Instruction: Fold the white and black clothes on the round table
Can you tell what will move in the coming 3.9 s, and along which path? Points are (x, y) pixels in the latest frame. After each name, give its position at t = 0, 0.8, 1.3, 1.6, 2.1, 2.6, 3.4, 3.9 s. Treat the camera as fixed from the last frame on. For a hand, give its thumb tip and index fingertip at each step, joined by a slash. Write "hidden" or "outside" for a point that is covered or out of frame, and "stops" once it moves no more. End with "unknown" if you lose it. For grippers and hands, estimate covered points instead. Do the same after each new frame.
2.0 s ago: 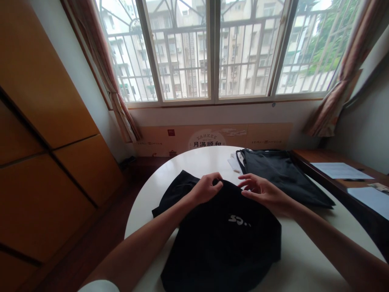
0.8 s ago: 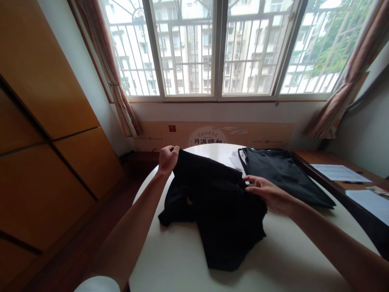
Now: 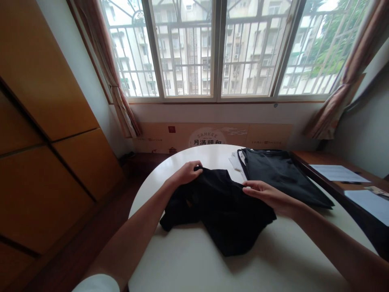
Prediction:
black printed T-shirt: (218, 206) (201, 196) (208, 216) (221, 216) (219, 188) (216, 186) (200, 220) (209, 213)
left hand: (202, 171)/(203, 172) (185, 166)/(182, 165) (186, 196)/(190, 190) (189, 179)/(189, 174) (178, 147)/(177, 144) (247, 241)/(240, 222) (196, 174)/(198, 173) (192, 167)/(189, 161)
right hand: (241, 192)/(239, 193) (244, 196)/(249, 201) (259, 187)/(272, 184) (264, 180)/(261, 175) (241, 155)/(236, 152) (232, 173)/(234, 168) (234, 166)/(234, 162) (246, 143)/(243, 144)

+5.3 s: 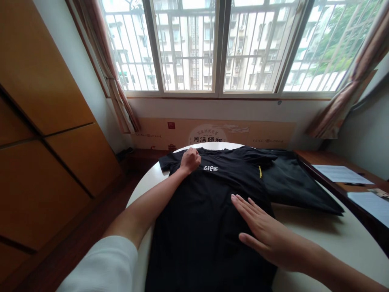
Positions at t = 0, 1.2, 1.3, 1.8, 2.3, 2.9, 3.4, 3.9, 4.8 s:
black printed T-shirt: (210, 215) (217, 215) (219, 215) (217, 222) (213, 225) (220, 217) (223, 213) stops
left hand: (197, 156)/(197, 155) (209, 194)/(207, 192) outside/(217, 276) outside (186, 191)/(187, 187) (200, 160)/(195, 158) (191, 161)/(191, 156) (190, 161)/(177, 155) (200, 158)/(193, 154)

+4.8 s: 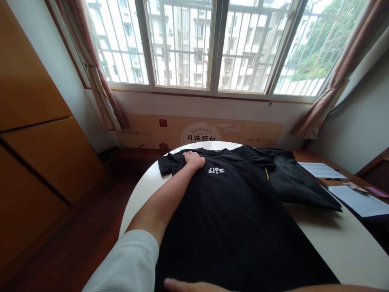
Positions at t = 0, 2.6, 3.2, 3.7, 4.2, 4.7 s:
black printed T-shirt: (226, 215) (226, 216) (215, 217) (218, 216) (222, 216) (222, 217)
left hand: (202, 158)/(194, 153) (272, 152)/(275, 153) (205, 155)/(197, 151) (191, 158)/(181, 152) (192, 159)/(179, 153) (190, 157)/(175, 153)

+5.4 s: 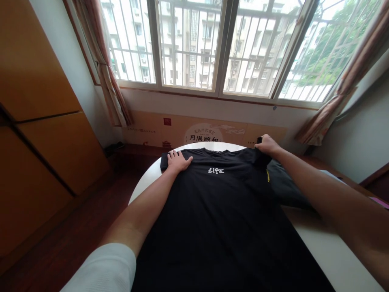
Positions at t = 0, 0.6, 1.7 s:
black printed T-shirt: (220, 217) (210, 217) (219, 220)
left hand: (192, 157)/(178, 151) (195, 159)/(187, 153) (222, 155)/(222, 154)

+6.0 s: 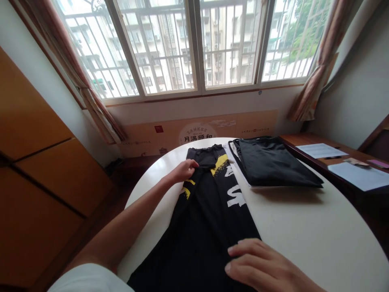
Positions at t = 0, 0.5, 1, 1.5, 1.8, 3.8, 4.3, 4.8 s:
black printed T-shirt: (210, 217) (208, 216) (210, 216) (212, 214) (215, 213) (218, 210) (217, 209) (215, 213)
left hand: (194, 170)/(200, 169) (196, 177)/(201, 173) (196, 178)/(200, 173) (196, 177)/(200, 173) (211, 172)/(207, 164) (202, 144)/(203, 141) (209, 150)/(205, 148) (193, 157)/(190, 153)
right hand: (231, 285)/(221, 274) (173, 281)/(157, 254) (168, 280)/(159, 264) (176, 283)/(187, 286) outside outside outside (199, 289)/(183, 245)

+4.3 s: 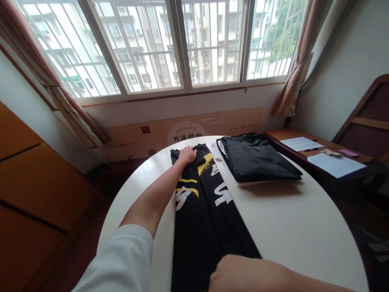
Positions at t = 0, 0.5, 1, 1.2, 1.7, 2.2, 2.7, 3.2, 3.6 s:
black printed T-shirt: (205, 211) (204, 214) (204, 214) (204, 215) (204, 215) (204, 212) (201, 195) (198, 191) (199, 208)
left hand: (196, 150)/(193, 148) (180, 158)/(177, 154) (194, 154)/(192, 149) (204, 158)/(203, 153) (197, 152)/(191, 150) (193, 154)/(194, 158) (198, 186)/(197, 185) (185, 181)/(184, 180) (185, 195)/(189, 183)
right hand: outside outside/(167, 255) outside/(163, 274) outside/(164, 276) outside outside/(202, 291) (214, 177)/(213, 179) (211, 196)/(218, 189) (206, 192)/(210, 194)

